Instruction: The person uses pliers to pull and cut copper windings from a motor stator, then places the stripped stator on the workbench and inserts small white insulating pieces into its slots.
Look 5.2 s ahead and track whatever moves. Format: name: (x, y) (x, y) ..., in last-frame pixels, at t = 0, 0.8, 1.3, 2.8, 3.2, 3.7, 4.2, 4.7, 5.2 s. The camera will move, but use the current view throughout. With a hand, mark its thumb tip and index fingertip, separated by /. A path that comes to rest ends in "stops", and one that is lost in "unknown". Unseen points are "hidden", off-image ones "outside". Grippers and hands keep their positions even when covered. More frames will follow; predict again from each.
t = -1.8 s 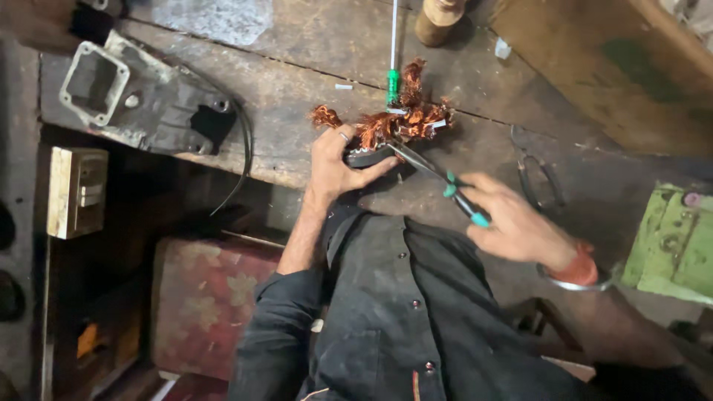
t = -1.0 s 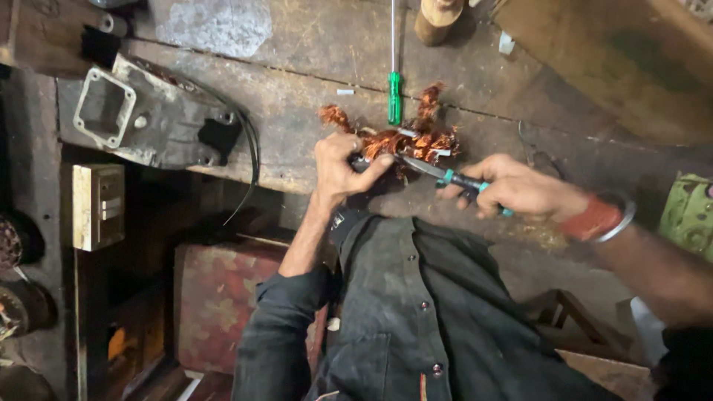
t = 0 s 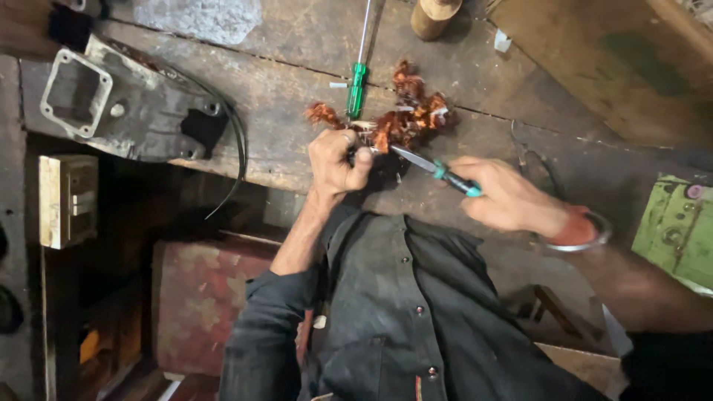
long-nose pliers with teal and black handles: (437, 169) (392, 160) (433, 171) (452, 174) (465, 164) (457, 155) (400, 171) (444, 165) (441, 158)
dark steel motor stator: (361, 150) (349, 132) (357, 147) (371, 140) (375, 145) (368, 145) (357, 131) (362, 134) (369, 135)
tangled copper windings: (410, 116) (385, 91) (414, 116) (412, 109) (417, 114) (423, 114) (392, 97) (410, 102) (415, 98)
left hand: (371, 148)/(354, 152) (309, 106)/(323, 135) (375, 150)/(359, 146) (390, 160)/(373, 136) (390, 167)/(369, 146) (396, 155)/(362, 153) (344, 105)/(347, 134) (363, 128)/(359, 134) (368, 130)/(358, 141)
right hand: (472, 208)/(446, 178) (430, 205)/(397, 177) (463, 201)/(446, 191) (484, 216)/(467, 191) (510, 197)/(476, 179) (496, 182)/(466, 176) (429, 222)/(402, 195) (484, 202)/(458, 182) (472, 189)/(456, 177)

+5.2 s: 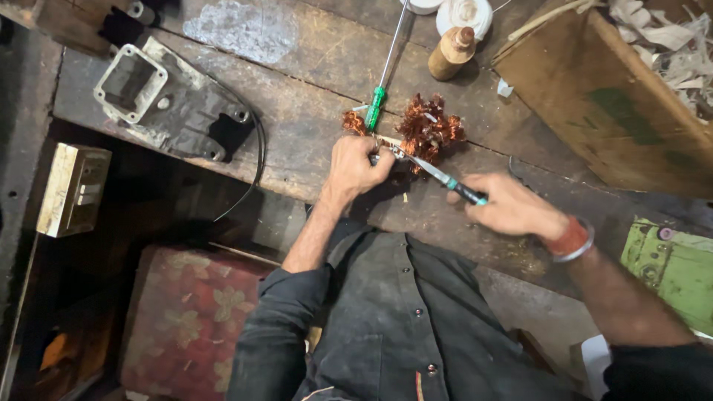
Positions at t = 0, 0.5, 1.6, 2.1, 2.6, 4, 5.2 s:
long-nose pliers with teal and black handles: (448, 182) (411, 167) (459, 191) (438, 173) (439, 190) (432, 159) (455, 187)
dark steel motor stator: (384, 155) (383, 149) (386, 171) (380, 158) (383, 160) (393, 158) (396, 164)
tangled copper windings: (428, 127) (419, 111) (426, 142) (409, 117) (420, 125) (430, 120) (435, 144)
left hand: (385, 150)/(374, 160) (365, 142)/(370, 155) (380, 160)/(374, 168) (357, 150)/(358, 166) (371, 158)/(367, 169) (390, 160)/(385, 168) (419, 159)/(387, 162)
right hand: (475, 211)/(460, 201) (432, 210)/(420, 191) (493, 225)/(483, 210) (470, 211)/(436, 193) (457, 225)/(434, 199) (464, 192)/(450, 172) (482, 219)/(451, 208)

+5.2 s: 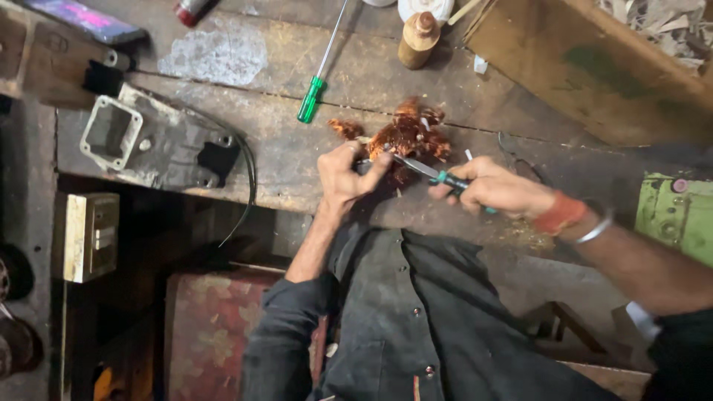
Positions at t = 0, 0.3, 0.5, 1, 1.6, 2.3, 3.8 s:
long-nose pliers with teal and black handles: (437, 175) (403, 177) (399, 163) (416, 166) (390, 170) (441, 179) (420, 170)
dark steel motor stator: (371, 162) (361, 145) (358, 138) (357, 151) (357, 157) (367, 161) (364, 157)
tangled copper windings: (410, 135) (399, 121) (395, 112) (403, 127) (382, 125) (407, 141) (404, 137)
left hand: (392, 154)/(363, 161) (340, 122)/(344, 136) (338, 122)/(343, 144) (354, 141)/(346, 151) (384, 157)/(357, 149) (394, 175)/(370, 146) (346, 147)/(340, 160)
right hand: (468, 204)/(437, 197) (429, 213)/(403, 194) (421, 201)/(395, 187) (428, 199)/(408, 188) (431, 189)/(405, 177) (472, 212)/(455, 182) (439, 204)/(414, 190)

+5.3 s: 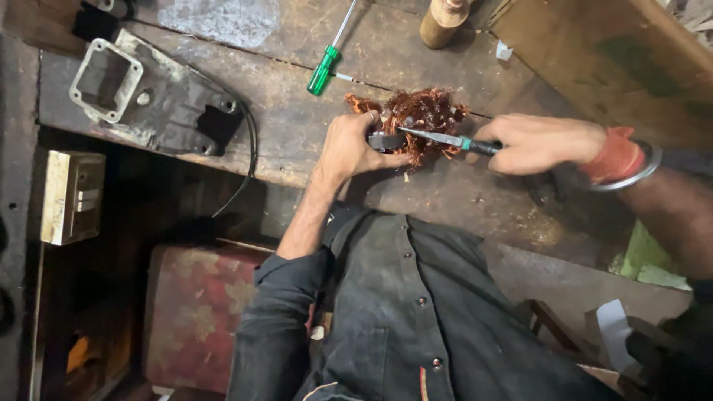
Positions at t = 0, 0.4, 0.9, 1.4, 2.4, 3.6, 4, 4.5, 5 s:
long-nose pliers with teal and black handles: (460, 141) (445, 158) (407, 162) (447, 159) (440, 142) (461, 178) (463, 156) (435, 162) (466, 182)
dark steel motor stator: (383, 136) (366, 137) (361, 127) (377, 148) (384, 145) (386, 154) (376, 150) (369, 136) (363, 133)
tangled copper windings: (421, 120) (408, 115) (404, 103) (423, 120) (407, 94) (424, 135) (419, 132) (401, 113) (400, 115)
left hand: (412, 155)/(386, 126) (390, 146)/(367, 134) (349, 108)/(346, 134) (407, 154)/(369, 149) (400, 139)/(382, 147) (408, 162)/(385, 148) (397, 151)/(371, 149) (334, 108)/(347, 136) (363, 118)/(352, 134)
right hand: (496, 165)/(476, 158) (473, 192)/(436, 176) (431, 204)/(401, 177) (468, 185)/(450, 166) (486, 167)/(466, 144) (493, 216)/(492, 200) (500, 186)/(467, 176) (484, 200)/(434, 177) (504, 216)/(463, 195)

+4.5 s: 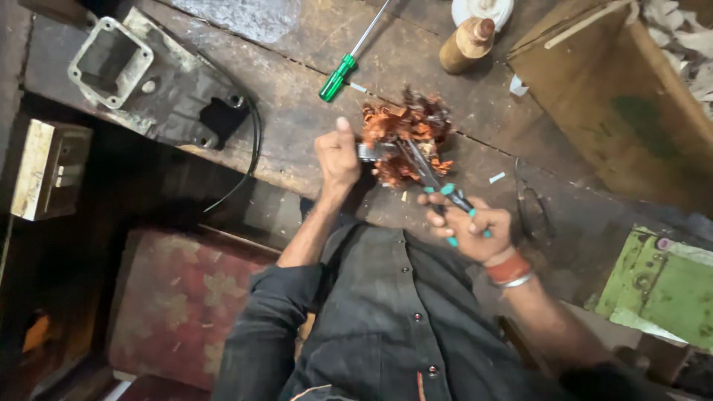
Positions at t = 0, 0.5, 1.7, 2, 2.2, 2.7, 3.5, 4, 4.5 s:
long-nose pliers with teal and black handles: (436, 185) (463, 208) (472, 218) (463, 198) (469, 196) (464, 217) (442, 195) (442, 210) (455, 206)
dark steel motor stator: (373, 150) (369, 147) (378, 157) (386, 159) (383, 167) (393, 196) (376, 173) (381, 177) (382, 176)
tangled copper windings: (408, 134) (407, 136) (413, 141) (416, 136) (415, 149) (427, 178) (412, 154) (407, 148) (426, 165)
left hand: (343, 119)/(350, 148) (371, 134)/(356, 147) (388, 176)/(372, 135) (400, 169)/(376, 131) (394, 182)/(370, 133) (402, 210)/(387, 156) (363, 154)/(355, 152) (382, 172)/(366, 165) (396, 177)/(373, 171)
right hand: (479, 228)/(433, 200) (496, 246)/(458, 221) (473, 239)/(469, 227) (477, 229)/(467, 207) (492, 242)/(473, 208) (495, 247)/(466, 229) (478, 230)/(444, 219) (459, 250)/(429, 226) (479, 242)/(456, 235)

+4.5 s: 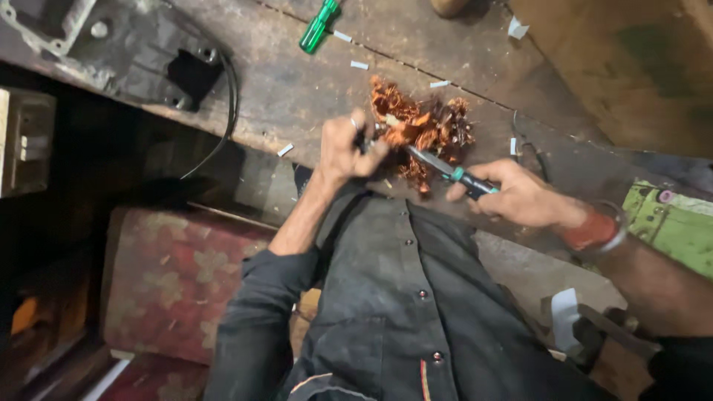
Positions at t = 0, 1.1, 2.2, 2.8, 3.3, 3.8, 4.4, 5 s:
long-nose pliers with teal and black handles: (453, 173) (426, 138) (475, 165) (451, 142) (429, 144) (455, 156) (409, 151) (454, 105)
dark steel motor stator: (375, 143) (384, 128) (390, 147) (380, 124) (384, 112) (393, 132) (373, 121) (393, 136)
tangled copper windings: (422, 130) (408, 91) (429, 121) (415, 106) (417, 89) (430, 114) (414, 98) (410, 102)
left hand: (390, 142)/(366, 137) (406, 135)/(384, 108) (398, 154)/(391, 113) (365, 91)/(361, 95) (353, 93)/(353, 104) (382, 127)/(375, 128) (342, 103)/(341, 121) (399, 141)/(374, 146)
right hand: (479, 209)/(455, 204) (467, 180)/(440, 156) (517, 203)/(495, 174) (497, 190)/(452, 167) (463, 203)/(423, 165) (487, 203)/(466, 166) (447, 209)/(431, 185) (522, 132)/(495, 107)

